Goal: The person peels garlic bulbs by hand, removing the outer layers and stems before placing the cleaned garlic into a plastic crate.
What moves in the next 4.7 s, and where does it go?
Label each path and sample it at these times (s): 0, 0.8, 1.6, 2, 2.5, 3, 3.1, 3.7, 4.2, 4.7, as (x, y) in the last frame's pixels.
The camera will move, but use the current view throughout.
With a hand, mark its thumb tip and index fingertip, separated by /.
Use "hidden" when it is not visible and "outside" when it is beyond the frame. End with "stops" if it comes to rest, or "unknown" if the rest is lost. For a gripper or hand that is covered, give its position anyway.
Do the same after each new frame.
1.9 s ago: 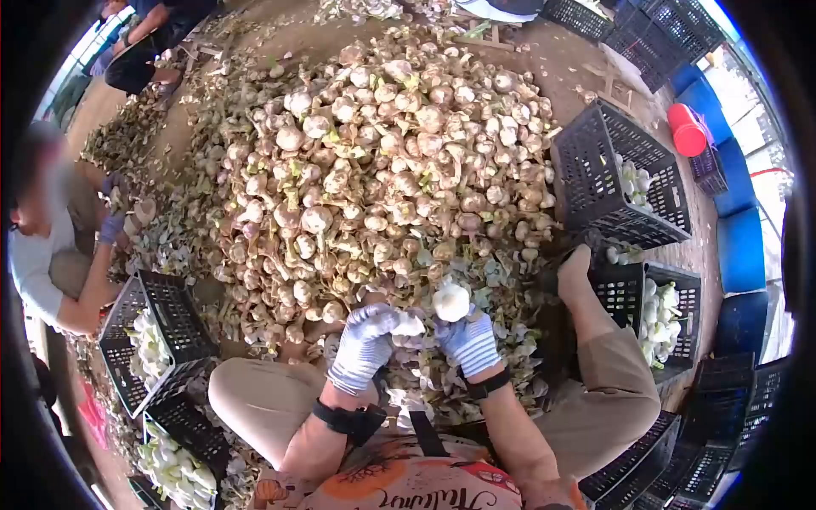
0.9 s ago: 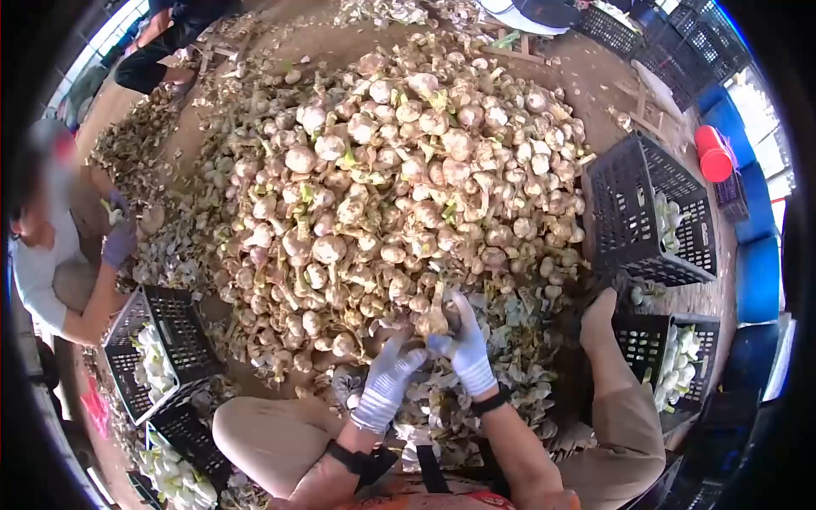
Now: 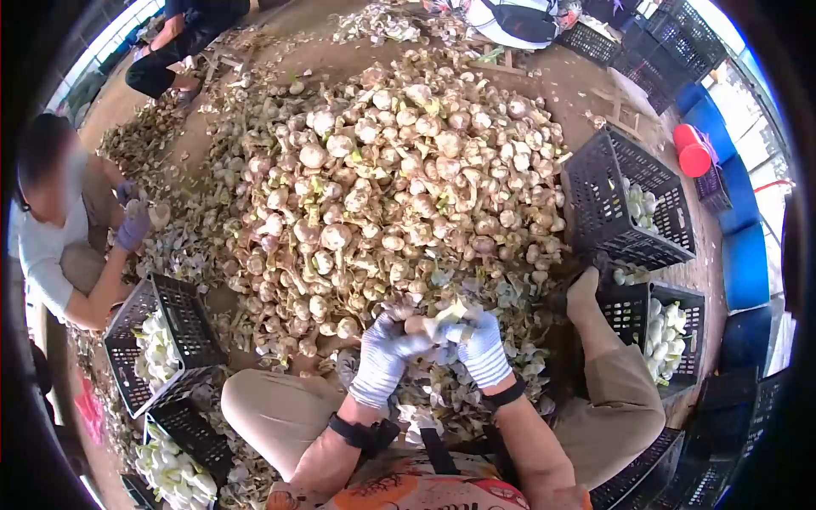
garlic bulb with stem: (431, 325) (425, 324) (449, 342) (482, 314) (489, 312) hidden hidden hidden hidden hidden
left hand: (420, 335)/(419, 314) (401, 309)/(429, 317) (428, 336)/(430, 317) (410, 347)/(416, 335) (424, 335)/(421, 333) (432, 355)/(432, 350) (431, 349)/(432, 342) (431, 332)/(421, 306) (436, 350)/(423, 314) (436, 341)/(425, 314)
right hand: (443, 327)/(440, 315) (447, 322)/(446, 294) (467, 320)/(458, 321) (505, 301)/(497, 305) (514, 305)/(503, 309) (483, 282)/(479, 269) (448, 294)/(448, 281) (447, 321)/(446, 317) (443, 334)/(444, 317) (449, 336)/(445, 323)

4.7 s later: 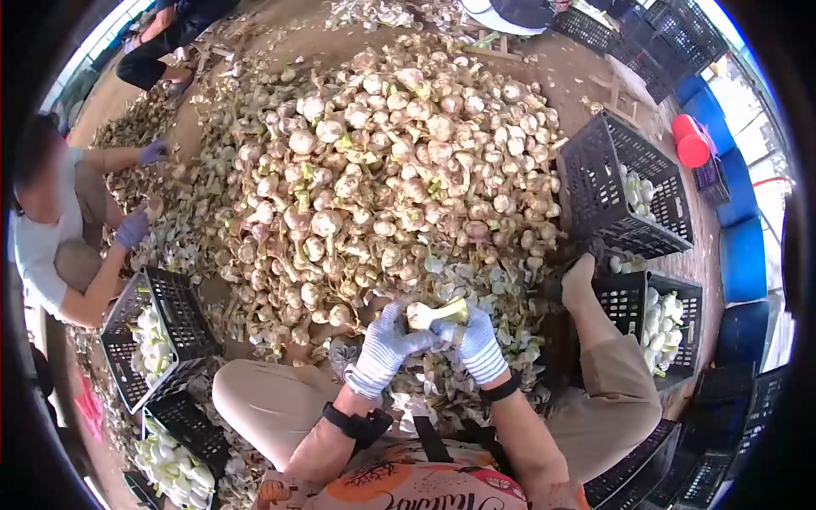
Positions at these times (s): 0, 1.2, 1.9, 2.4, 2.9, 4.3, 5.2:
garlic bulb with long stem: (423, 315) (442, 320) (450, 312) (436, 315) (440, 321) (401, 339) hidden
small garlic bulb with stem: hidden hidden hidden hidden hidden (406, 281) (420, 319)
left hand: (425, 328)/(415, 301) (404, 324)/(397, 296) (439, 336)/(432, 330) (417, 325)/(421, 324) (406, 323)/(408, 325) (400, 316)/(401, 310) (418, 340)/(416, 303)
right hand: (439, 324)/(436, 310) (465, 298)/(460, 301) (475, 296)/(473, 301) (459, 297)/(444, 303) (457, 301)/(444, 301) (414, 283)/(410, 275) (426, 320)/(421, 301)

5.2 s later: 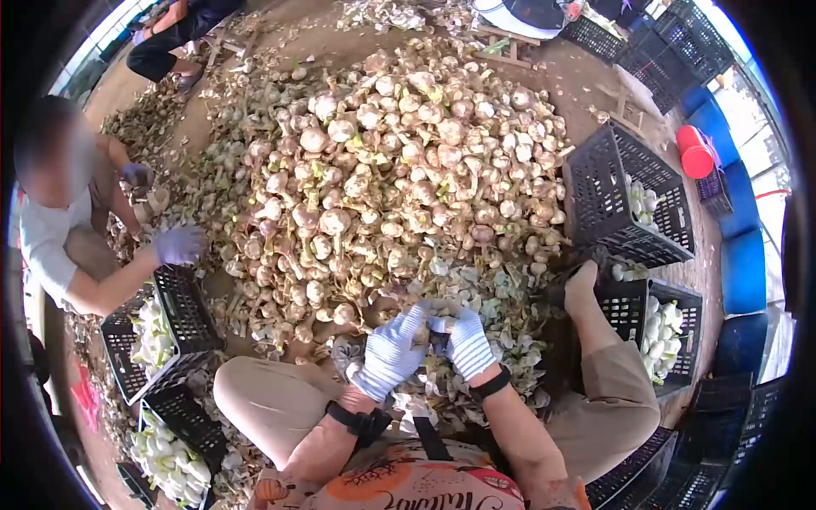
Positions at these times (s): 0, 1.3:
left hand: (424, 340)/(423, 303) (404, 334)/(419, 314)
right hand: (432, 320)/(428, 302) (447, 328)/(436, 300)

